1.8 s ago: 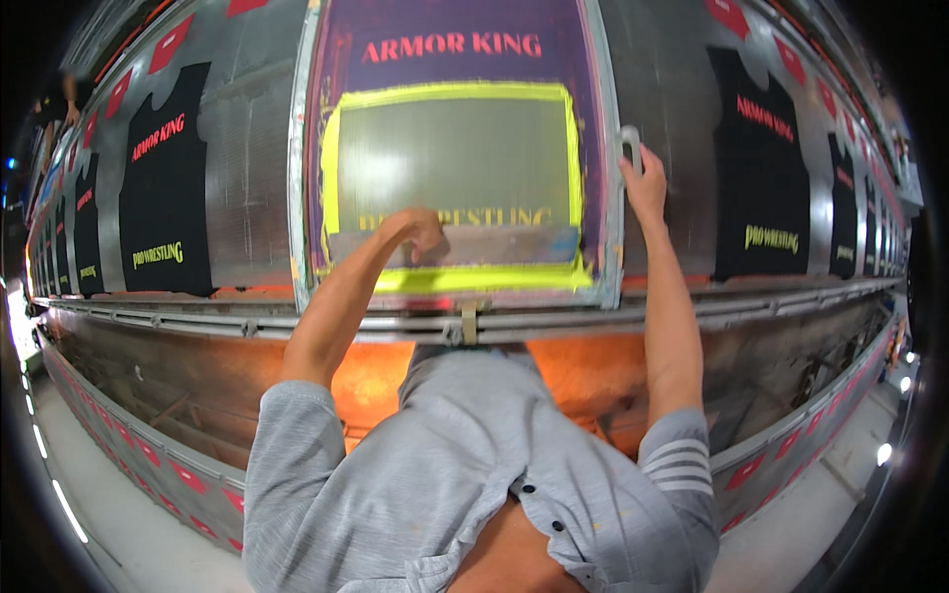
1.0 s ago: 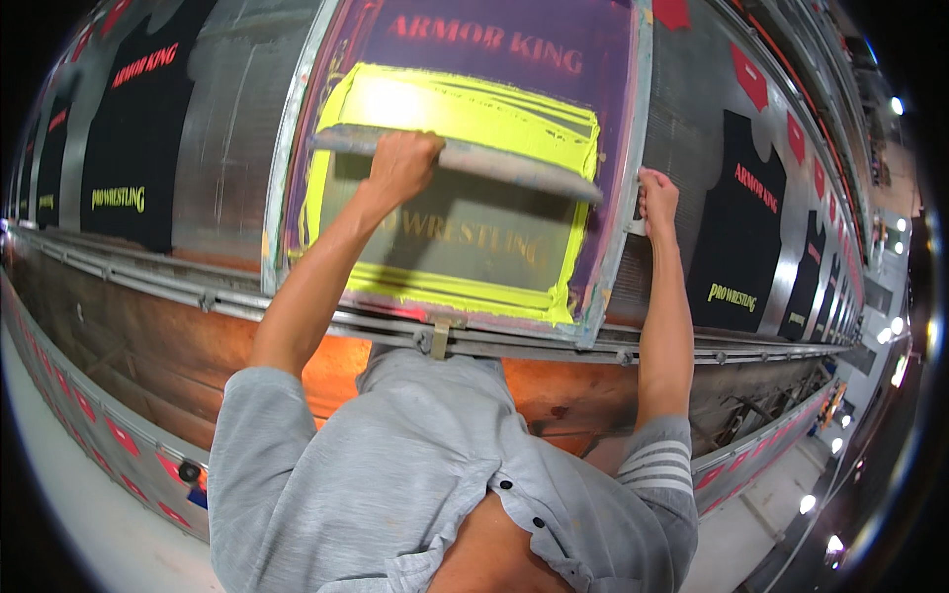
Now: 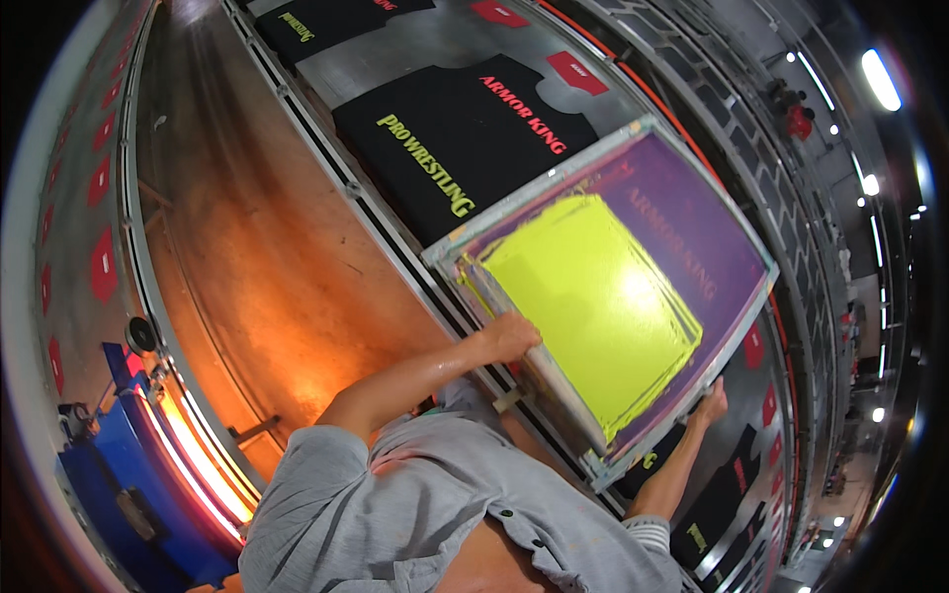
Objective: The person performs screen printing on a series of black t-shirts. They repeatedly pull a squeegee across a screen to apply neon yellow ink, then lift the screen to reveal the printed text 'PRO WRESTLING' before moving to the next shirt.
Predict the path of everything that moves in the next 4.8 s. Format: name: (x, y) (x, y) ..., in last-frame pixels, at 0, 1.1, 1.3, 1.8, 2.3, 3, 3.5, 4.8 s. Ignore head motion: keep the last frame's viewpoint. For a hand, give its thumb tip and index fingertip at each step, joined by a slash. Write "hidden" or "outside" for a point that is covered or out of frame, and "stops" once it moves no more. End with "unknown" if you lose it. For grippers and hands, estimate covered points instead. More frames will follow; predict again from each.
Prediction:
purple printing screen with metal frame: (605, 289) (480, 190) (477, 164) (477, 164) (477, 164) (477, 164) (477, 164) (485, 170)
ink-stained squeegee: (537, 360) (395, 201) (420, 185) (509, 134) (405, 192) (501, 138) (443, 169) (513, 135)
left hand: (520, 347)/(525, 343) (390, 194)/(399, 194) (401, 173)/(405, 175) (460, 89)/(467, 94) (356, 140)/(374, 141) (454, 94)/(463, 96) (390, 120)/(406, 125) (496, 117)/(498, 122)
right hand: (720, 378)/(710, 381) (595, 250)/(593, 260) (539, 222)/(543, 223) (555, 190)/(560, 187) (468, 256)/(467, 243) (547, 196)/(553, 192) (502, 233)/(499, 219) (578, 253)/(585, 254)

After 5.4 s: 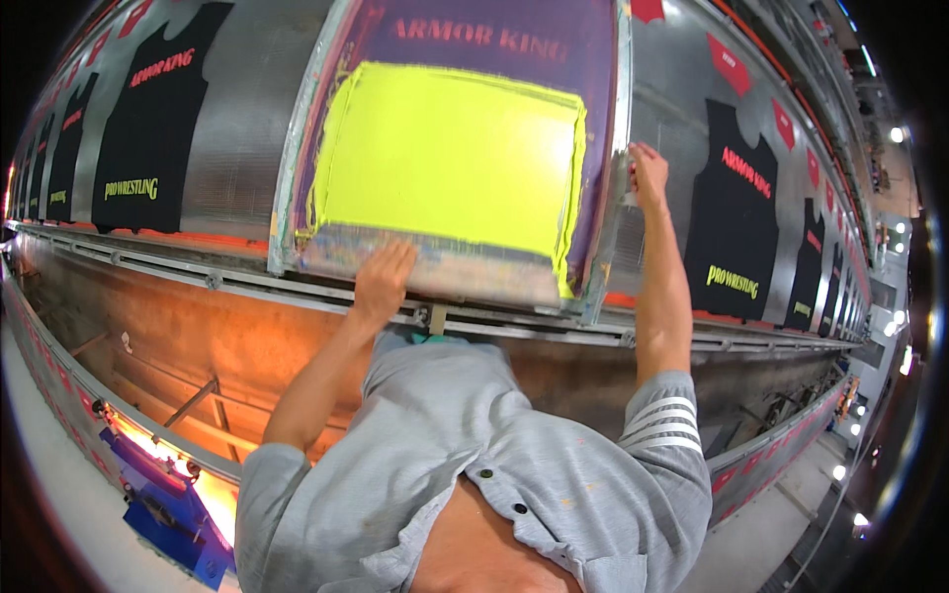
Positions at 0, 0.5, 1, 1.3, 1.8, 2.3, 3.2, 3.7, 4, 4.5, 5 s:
purple printing screen with metal frame: (457, 133) (432, 105) (258, 98) (200, 121) (206, 118) (200, 126) (186, 129) stops
ink-stained squeegee: (433, 268) (377, 272) (210, 231) (162, 226) (155, 225) (170, 229) (168, 155) (153, 254) (166, 157) (177, 129) (167, 225)
left hand: (401, 265)/(412, 247) (354, 274)/(364, 259) (194, 224)/(197, 223) (144, 224)/(145, 221) (149, 226)/(150, 227) (161, 231)/(163, 231) (134, 169)/(141, 160) (126, 254)/(128, 239) (132, 165)/(137, 160) (139, 144)/(149, 132) (139, 227)/(143, 219)
right hand: (631, 149)/(636, 147) (647, 137)/(652, 145) (395, 41)/(410, 53) (285, 63)/(294, 68) (299, 87)/(301, 80) (288, 98)/(287, 86) (210, 146)/(210, 143) (193, 261)/(188, 240) (213, 148)/(218, 146) (225, 117)/(226, 112) (196, 237)/(200, 214)

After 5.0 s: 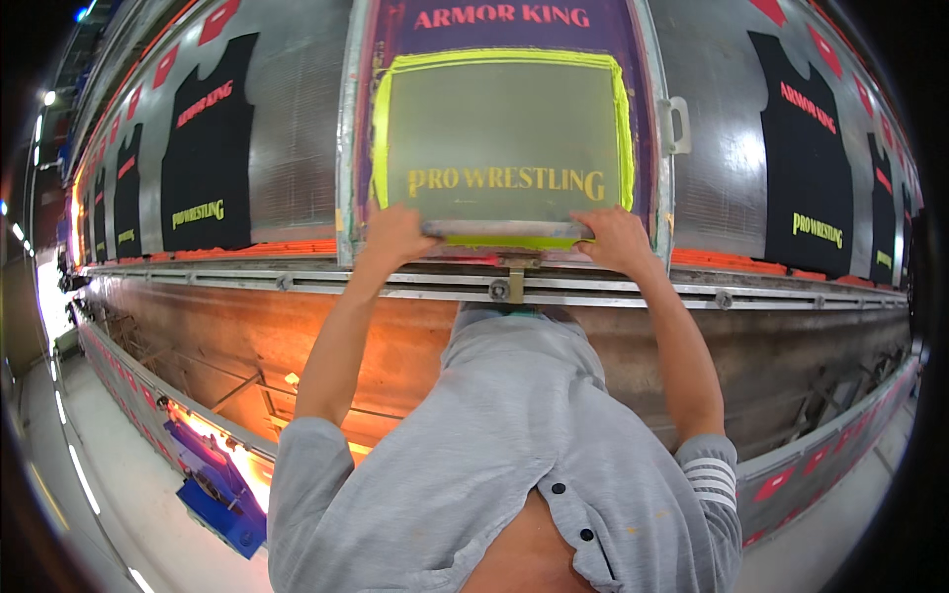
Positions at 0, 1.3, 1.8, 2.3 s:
purple printing screen with metal frame: (501, 101) (518, 119) (528, 92) (404, 89)
ink-stained squeegee: (501, 230) (508, 122) (500, 242) (334, 232)
left hand: (421, 232)/(424, 220) (475, 134)/(484, 121) (485, 248)/(487, 233) (324, 235)/(327, 231)
right hand: (580, 247)/(576, 218) (685, 90)/(687, 93) (711, 55)/(712, 70) (537, 12)/(553, 36)

